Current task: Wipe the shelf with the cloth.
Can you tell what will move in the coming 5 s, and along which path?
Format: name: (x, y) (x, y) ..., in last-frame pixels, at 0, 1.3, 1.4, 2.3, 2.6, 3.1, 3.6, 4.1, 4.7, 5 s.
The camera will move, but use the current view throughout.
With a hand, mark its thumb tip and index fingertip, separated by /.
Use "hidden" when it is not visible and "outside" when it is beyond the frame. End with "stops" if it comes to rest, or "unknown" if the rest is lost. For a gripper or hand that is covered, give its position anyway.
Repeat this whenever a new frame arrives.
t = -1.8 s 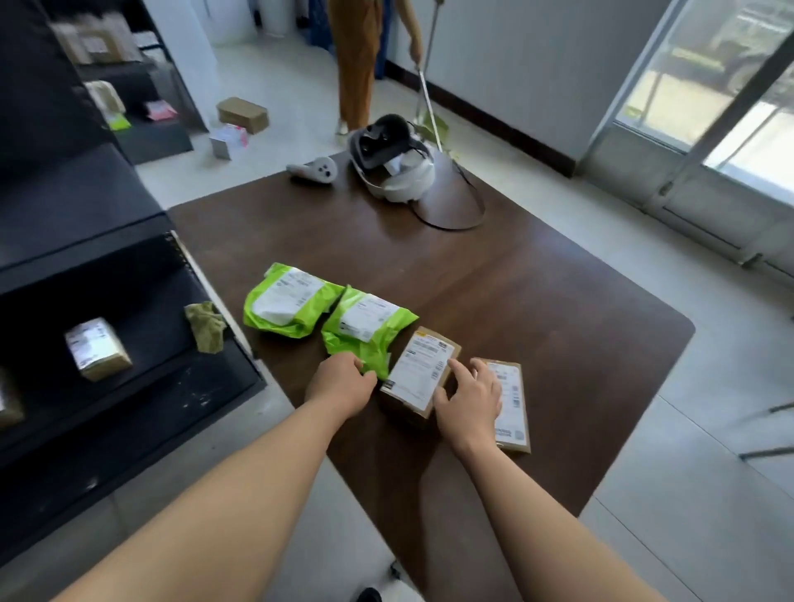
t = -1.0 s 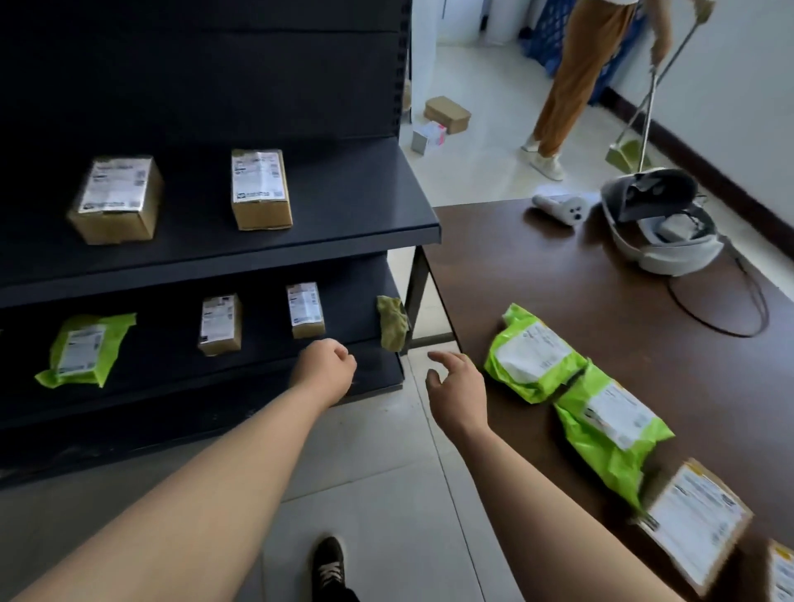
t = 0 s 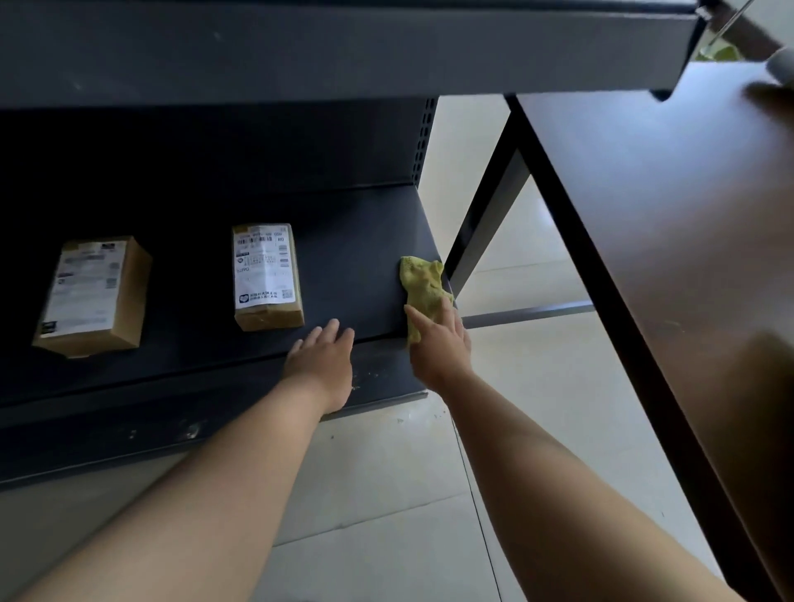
yellow-green cloth: (424, 288) (5, 563) outside hidden hidden hidden outside outside outside outside
right hand: (419, 347)/(407, 302) (50, 450)/(8, 496) outside unknown

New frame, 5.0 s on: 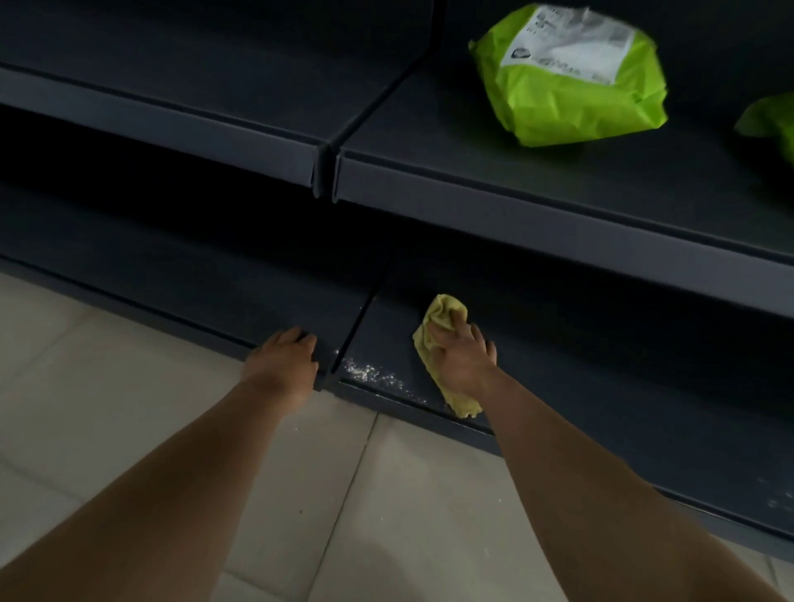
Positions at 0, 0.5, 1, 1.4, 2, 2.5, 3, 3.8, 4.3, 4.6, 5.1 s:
yellow-green cloth: (440, 348) (391, 289) (360, 331) (355, 371) (430, 381) (529, 398) (475, 365) (537, 396) (647, 430) (663, 419) (567, 395)
left hand: (315, 354)/(310, 326) (309, 351)/(313, 325) (302, 350)/(303, 323) (298, 366)/(307, 352) (349, 392)/(354, 356) (367, 406)/(368, 367) (368, 397)/(394, 354) (459, 432)/(478, 385) (497, 427)/(494, 393) (534, 437)/(538, 395) (404, 412)/(411, 370)
right hand: (436, 349)/(423, 322) (385, 302)/(375, 268) (375, 340)/(344, 328) (380, 375)/(349, 383) (433, 412)/(407, 368) (527, 440)/(514, 387) (439, 389)/(443, 349) (514, 424)/(520, 383) (604, 450)/(620, 412) (642, 439)/(644, 400) (531, 416)/(540, 377)

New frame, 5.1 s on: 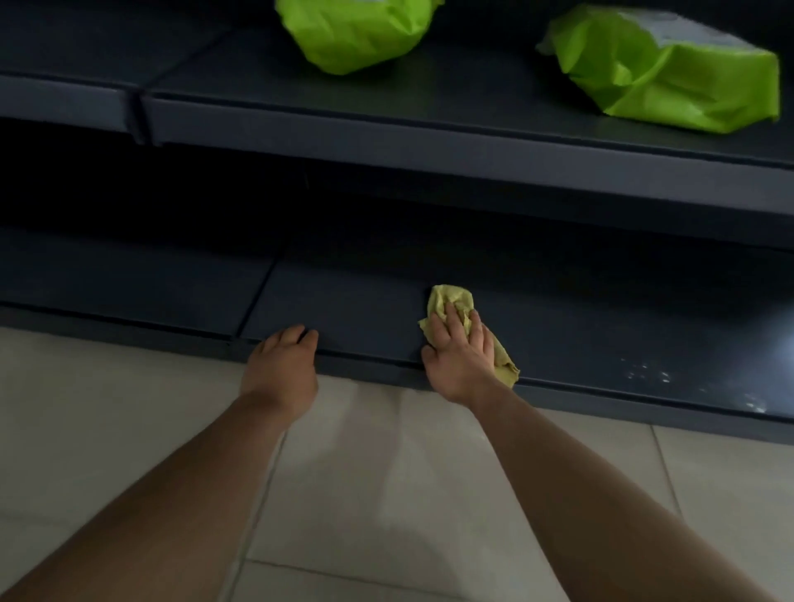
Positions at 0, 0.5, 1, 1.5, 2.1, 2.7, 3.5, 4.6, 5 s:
yellow-green cloth: (455, 318) (282, 310) (300, 324) (548, 338) (615, 330) (645, 315) (739, 351) (752, 318) (756, 351)
left hand: (304, 359)/(310, 321) (177, 357)/(191, 315) (201, 364)/(209, 320) (405, 366)/(419, 324) (513, 369)/(519, 330) (534, 359)/(515, 328) (568, 364)/(564, 339) (650, 367)/(652, 332) (666, 363)/(650, 334)
right hand: (425, 342)/(433, 307) (259, 346)/(258, 306) (296, 366)/(276, 325) (527, 367)/(529, 330) (592, 354)/(592, 320) (617, 335)/(624, 307) (710, 374)/(718, 343) (736, 338)/(733, 309) (731, 377)/(723, 342)

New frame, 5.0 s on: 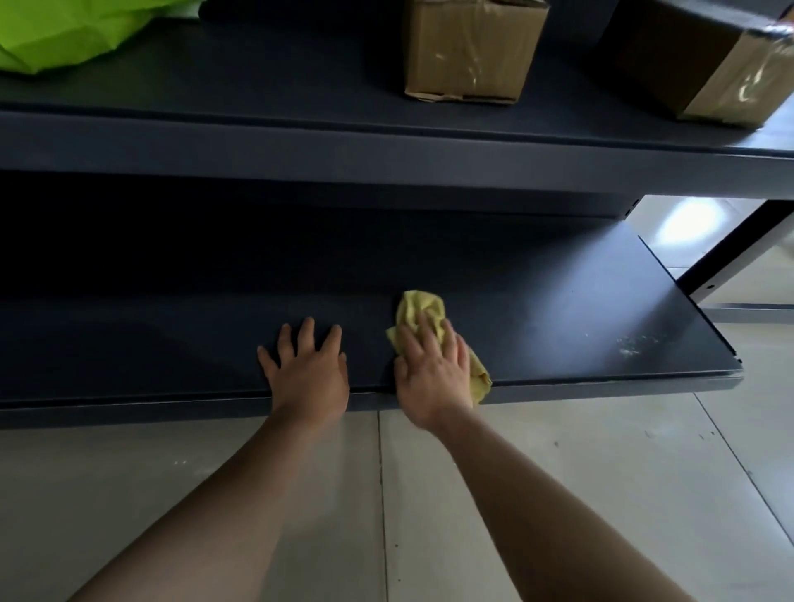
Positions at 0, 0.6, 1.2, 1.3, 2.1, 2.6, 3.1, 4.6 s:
yellow-green cloth: (426, 323) (499, 325) (528, 304) (535, 296) (606, 284) (600, 300) (646, 281) (671, 321)
left hand: (340, 350)/(336, 319) (407, 351)/(409, 322) (480, 331)/(472, 303) (493, 330)/(485, 301) (535, 315)/(525, 287) (539, 312)/(537, 286) (562, 298)/(560, 275) (564, 317)/(566, 294)
right hand: (399, 354)/(403, 317) (481, 352)/(474, 319) (515, 328)/(509, 298) (525, 319)/(520, 290) (593, 305)/(590, 281) (585, 320)/(575, 296) (626, 298)/(626, 273) (645, 343)/(636, 311)

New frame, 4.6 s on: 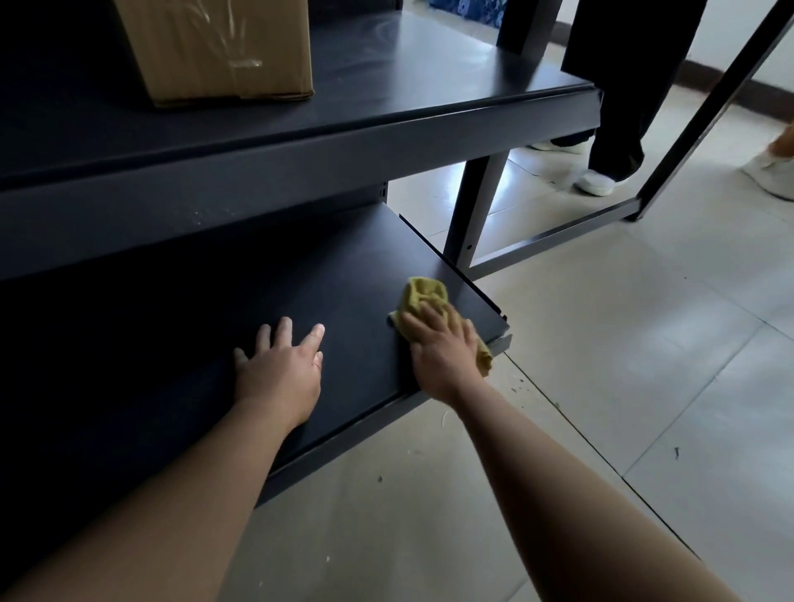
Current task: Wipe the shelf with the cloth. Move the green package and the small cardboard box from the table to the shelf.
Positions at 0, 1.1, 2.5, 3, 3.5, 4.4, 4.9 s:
yellow-green cloth: (428, 307) (435, 323) (433, 306) (432, 314) (449, 339) stops
left hand: (318, 349)/(319, 318) (289, 392)/(287, 355) (306, 404)/(316, 367) (320, 374)/(323, 355) unknown
right hand: (412, 340)/(396, 307) (420, 363)/(409, 322) (434, 347)/(408, 313) (441, 338)/(437, 319) outside unknown

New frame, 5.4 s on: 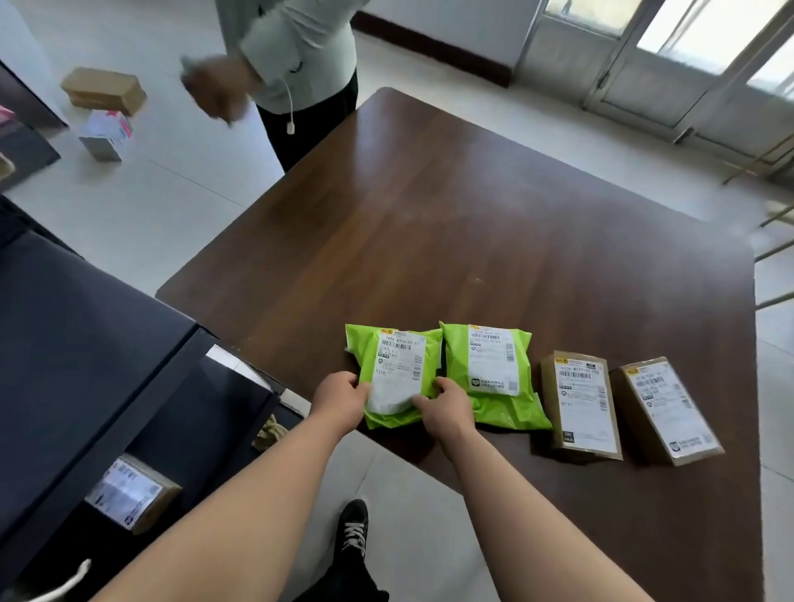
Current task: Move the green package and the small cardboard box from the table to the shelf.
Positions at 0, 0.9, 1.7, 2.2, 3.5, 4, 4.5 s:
green package with white label: (395, 374) (388, 352) (331, 404) outside hidden hidden outside
green package with white label: (491, 372) (485, 367) (439, 379) (295, 464) outside outside outside
left hand: (366, 381)/(363, 393) (377, 363)/(362, 365) (328, 432)/(314, 440) outside unknown
right hand: (413, 396)/(433, 379) (492, 374)/(517, 348) (451, 390)/(446, 344) (308, 486)/(280, 431) unknown

